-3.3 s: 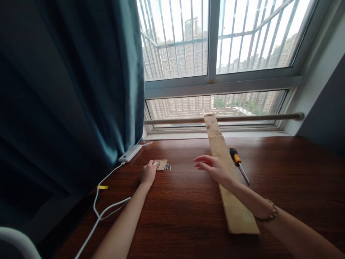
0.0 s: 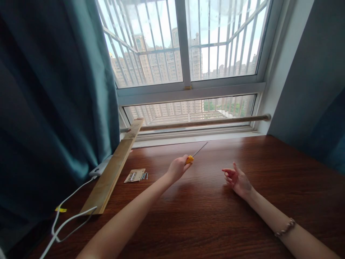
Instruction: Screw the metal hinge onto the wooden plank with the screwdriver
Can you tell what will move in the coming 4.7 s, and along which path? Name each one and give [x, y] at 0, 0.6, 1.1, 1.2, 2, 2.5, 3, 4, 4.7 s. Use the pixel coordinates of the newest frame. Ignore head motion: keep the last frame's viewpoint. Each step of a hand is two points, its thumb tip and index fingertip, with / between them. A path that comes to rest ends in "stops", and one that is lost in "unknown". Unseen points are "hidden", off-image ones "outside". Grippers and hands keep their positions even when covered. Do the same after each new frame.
yellow and black screwdriver: [189, 160] [153, 172] [152, 172] [153, 171] [151, 175] stops
left hand: [191, 163]/[189, 162] [154, 172]/[150, 175] [155, 173]/[148, 172] [158, 173]/[152, 169] [193, 249]/[205, 212] [193, 241]/[212, 235] [208, 248]/[211, 232] stops
right hand: [232, 164]/[224, 171] [224, 171]/[219, 176] [224, 171]/[219, 176] [225, 170]/[219, 176] [192, 242]/[182, 220] [193, 251]/[179, 236] [194, 255]/[179, 231] [197, 257]/[180, 231] [197, 254]/[180, 232]

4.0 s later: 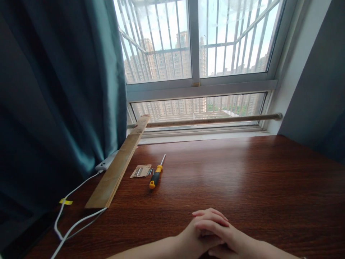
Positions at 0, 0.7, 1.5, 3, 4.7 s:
left hand: [224, 245]/[228, 229] [224, 246]/[228, 229] [224, 243]/[228, 228] [225, 245]/[229, 229] [162, 169]/[163, 165]

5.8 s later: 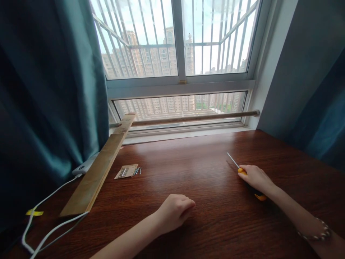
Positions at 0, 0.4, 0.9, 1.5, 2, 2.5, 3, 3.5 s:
yellow and black screwdriver: [243, 172] [247, 171] [248, 171] [252, 174] stops
bunch of dark screws: [137, 171] [137, 171] [137, 171] [137, 171] [139, 172] [144, 172] [145, 172] [148, 171]
left hand: [192, 208]/[194, 213] [187, 200]/[188, 206] [150, 166]/[150, 168] [134, 171]/[134, 176] [138, 173]/[138, 175] [147, 170]/[145, 174] [149, 171]/[146, 174] [150, 171]/[147, 174]
right hand: [239, 173]/[239, 173] [245, 172]/[244, 170] [244, 172]/[245, 168] [148, 171]/[146, 167] [145, 175]/[143, 171] [145, 176]/[145, 171] [148, 173]/[150, 167] [160, 165]/[159, 160]

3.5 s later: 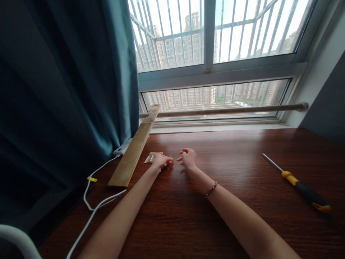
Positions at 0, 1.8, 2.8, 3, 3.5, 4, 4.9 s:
metal hinge on small wooden piece: [151, 158] [151, 158] [151, 158] [151, 158] [151, 158] [151, 158] [163, 159]
bunch of dark screws: [172, 158] [242, 168] [260, 166] [261, 166] [262, 166] [262, 168] hidden
right hand: [183, 154]/[182, 150] [241, 168]/[241, 170] [260, 168]/[259, 167] [258, 167]/[260, 167] [262, 168]/[262, 167] [261, 168]/[264, 169] [252, 170]/[250, 172]

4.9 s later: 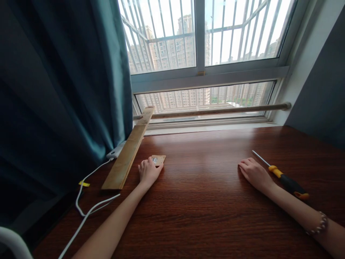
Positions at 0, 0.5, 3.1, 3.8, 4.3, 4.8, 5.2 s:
long wooden plank: [130, 147] [130, 147] [168, 141] [216, 151] [220, 152] stops
metal hinge on small wooden piece: [157, 160] [169, 165] hidden [160, 166] stops
left hand: [161, 164]/[152, 159] [175, 170]/[163, 161] unknown
right hand: [242, 166]/[241, 169] [247, 164]/[249, 169] [164, 176]/[165, 169] [235, 191]/[229, 182] [240, 193]/[234, 184] [256, 170]/[265, 184] [278, 176]/[280, 171]

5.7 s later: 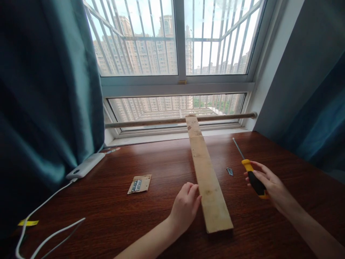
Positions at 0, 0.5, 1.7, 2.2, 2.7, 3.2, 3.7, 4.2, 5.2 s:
yellow and black screwdriver: [249, 168] [205, 212] [217, 184] [170, 176] [100, 161] [117, 156] [160, 161] [169, 150] [169, 151]
metal hinge on small wooden piece: [140, 184] [140, 184] [140, 184] [140, 184] [136, 187] [143, 185] [173, 164] [186, 150] [186, 153]
left hand: [200, 196]/[202, 191] [200, 203]/[203, 195] [204, 209]/[200, 185] [179, 178]/[177, 178] [121, 151]/[113, 161] [132, 153]/[130, 160] [172, 161]/[168, 166] [180, 150]/[177, 153] [180, 153]/[176, 155]
right hand: [253, 171]/[249, 163] [212, 213]/[202, 216] [212, 182]/[215, 180] [171, 185]/[175, 174] [135, 199]/[138, 182] [143, 194]/[145, 183] [175, 172]/[171, 160] [191, 154]/[191, 146] [194, 155]/[192, 146]

